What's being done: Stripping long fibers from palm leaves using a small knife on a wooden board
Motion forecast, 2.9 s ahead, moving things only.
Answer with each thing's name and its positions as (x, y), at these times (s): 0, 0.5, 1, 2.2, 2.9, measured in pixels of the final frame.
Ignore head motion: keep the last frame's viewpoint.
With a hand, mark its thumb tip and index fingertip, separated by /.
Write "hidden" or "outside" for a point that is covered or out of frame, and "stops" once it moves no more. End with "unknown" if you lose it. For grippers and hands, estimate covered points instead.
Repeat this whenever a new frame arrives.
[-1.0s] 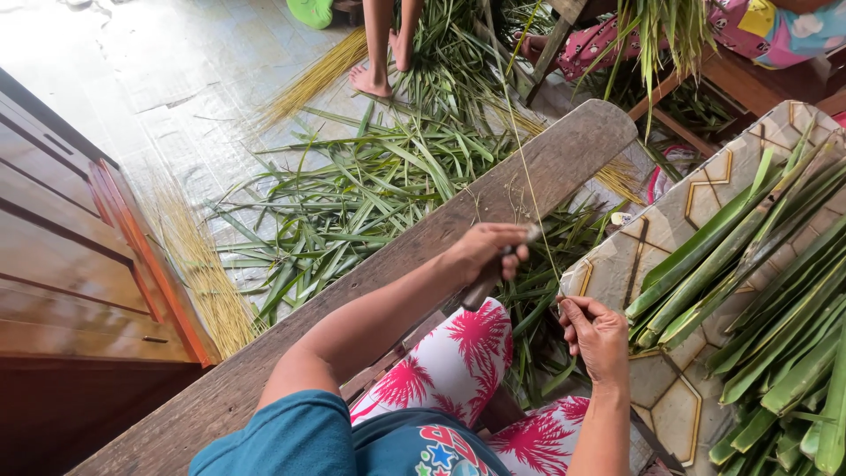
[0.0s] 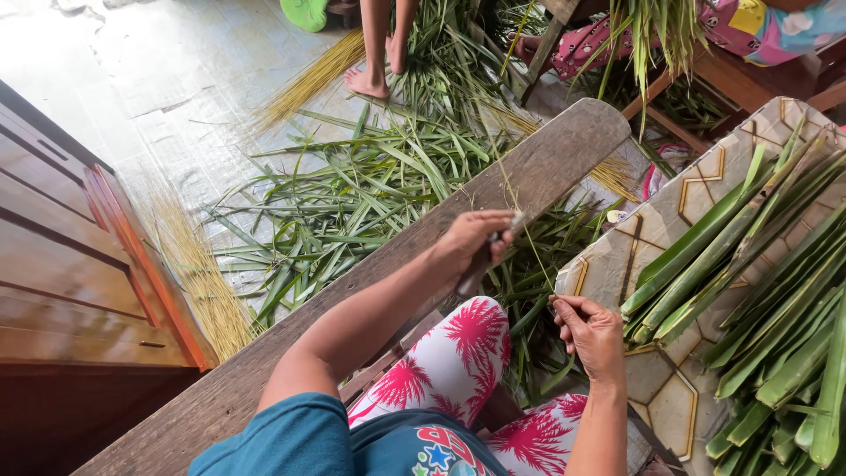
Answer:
small knife with dark handle: (488, 253) (514, 298) (503, 279) (511, 294) (479, 246)
thin palm leaf midrib: (506, 181) (513, 175) (511, 180) (504, 198) (504, 207)
left hand: (506, 220)/(511, 211) (538, 282)/(546, 275) (526, 255)/(532, 249) (535, 278)/(542, 272) (495, 215)/(507, 211)

